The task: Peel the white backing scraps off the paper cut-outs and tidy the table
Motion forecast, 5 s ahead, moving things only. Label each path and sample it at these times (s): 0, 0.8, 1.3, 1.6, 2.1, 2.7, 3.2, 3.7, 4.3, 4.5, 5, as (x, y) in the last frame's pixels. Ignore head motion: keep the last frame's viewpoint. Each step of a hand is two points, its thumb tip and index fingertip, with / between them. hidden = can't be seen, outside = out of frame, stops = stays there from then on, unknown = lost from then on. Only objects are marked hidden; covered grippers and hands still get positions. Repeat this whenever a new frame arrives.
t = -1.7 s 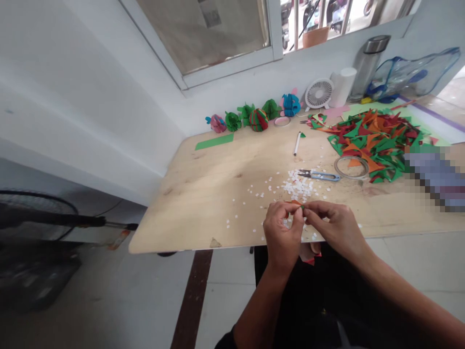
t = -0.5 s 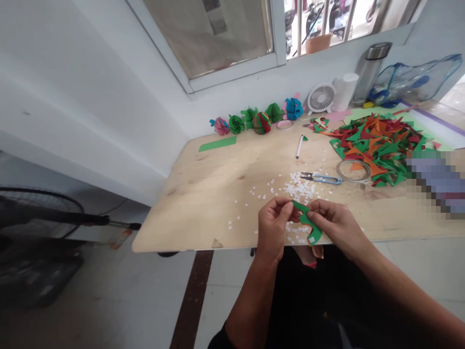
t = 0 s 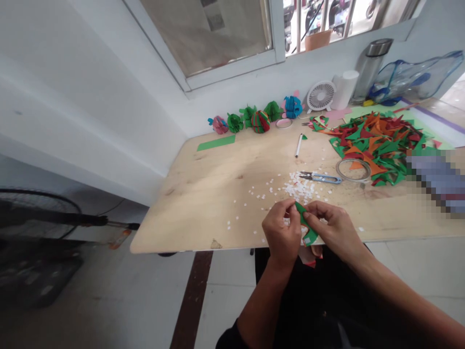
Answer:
green wavy paper cut-out: (305, 221) (303, 208) (306, 205) (309, 198) (308, 198) (306, 199) (312, 196) (304, 204) (311, 205) (307, 198) (297, 180)
left hand: (296, 207)/(296, 202) (299, 211)/(295, 210) (305, 216)/(303, 215) (301, 216)/(304, 213) (304, 216)/(306, 213) (300, 214)/(302, 215) (295, 218)/(298, 213) (302, 204)/(300, 203) (302, 205)/(310, 204) (301, 200)/(303, 199) (293, 186)/(292, 187)
right hand: (302, 214)/(303, 220) (308, 214)/(302, 217) (307, 216)/(307, 222) (306, 214)/(310, 223) (307, 216)/(312, 228) (305, 219)/(310, 227) (311, 212)/(313, 220) (305, 219)/(311, 227) (307, 210)/(310, 214) (305, 206)/(308, 212) (301, 193)/(298, 196)

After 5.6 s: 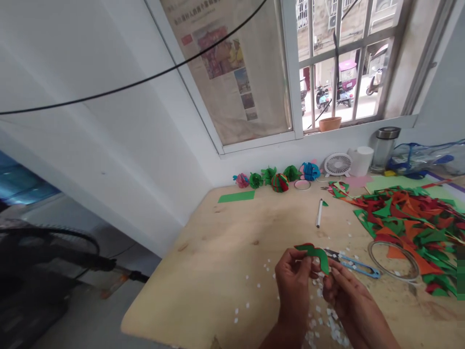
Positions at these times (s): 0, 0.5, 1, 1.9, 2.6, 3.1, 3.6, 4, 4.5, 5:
green wavy paper cut-out: (316, 255) (291, 220) (290, 215) (290, 222) stops
light blue thread snips: (352, 264) (352, 264) (340, 259) (344, 263) (316, 215) (304, 195) stops
white marker pen: (319, 213) (319, 213) (319, 213) (308, 200) (295, 194) stops
white backing scraps: (320, 305) (320, 305) (320, 305) (320, 305) (320, 305) (320, 305) (320, 305) (320, 305) (317, 303) (328, 295)
left hand: (314, 255)/(310, 256) (290, 221)/(290, 219) (307, 224)/(307, 218) (309, 211)/(310, 206) (300, 197)/(295, 194) (274, 205)/(279, 202) (262, 276)/(252, 261) (298, 265)/(292, 249) (267, 282)/(257, 266) (299, 300)/(287, 272)
right hand: (332, 269)/(324, 261) (339, 270)/(334, 267) (349, 263)/(346, 261) (350, 265)/(349, 269) unknown

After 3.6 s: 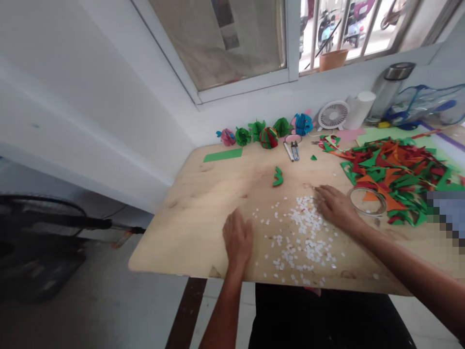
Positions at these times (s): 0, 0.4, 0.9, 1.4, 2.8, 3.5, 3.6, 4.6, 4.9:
thin roll of double-sided tape: (368, 201) (368, 201) (368, 201) (368, 201) (382, 188) (323, 160) (323, 157) (310, 153) (310, 153)
left hand: (250, 223)/(240, 212) (283, 212)/(278, 200) (254, 227)/(246, 215) (282, 238)/(273, 218) (372, 222)/(373, 214) (325, 169)/(319, 162) (325, 171)/(320, 163) (317, 143)/(316, 141) (317, 142)/(315, 141)
right hand: (318, 202)/(312, 192) (324, 184)/(321, 179) (303, 201)/(301, 190) (341, 239)/(337, 216) (392, 195)/(389, 195) (331, 163)/(328, 165) (329, 163)/(326, 165) (321, 149)/(327, 139) (322, 149)/(323, 135)

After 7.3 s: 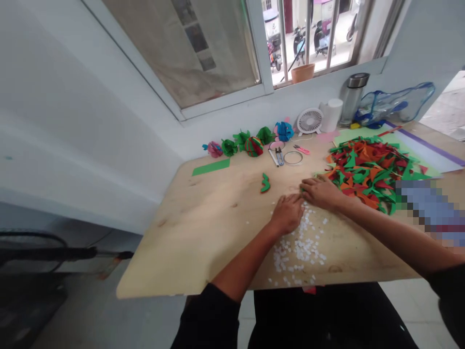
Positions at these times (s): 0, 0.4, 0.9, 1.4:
left hand: (303, 209)/(305, 202) (259, 226)/(252, 214) (285, 219)/(284, 201) (276, 225)/(274, 206)
right hand: (303, 194)/(300, 194) (306, 202)/(301, 195) (293, 217)/(288, 209) (289, 227)/(281, 222)

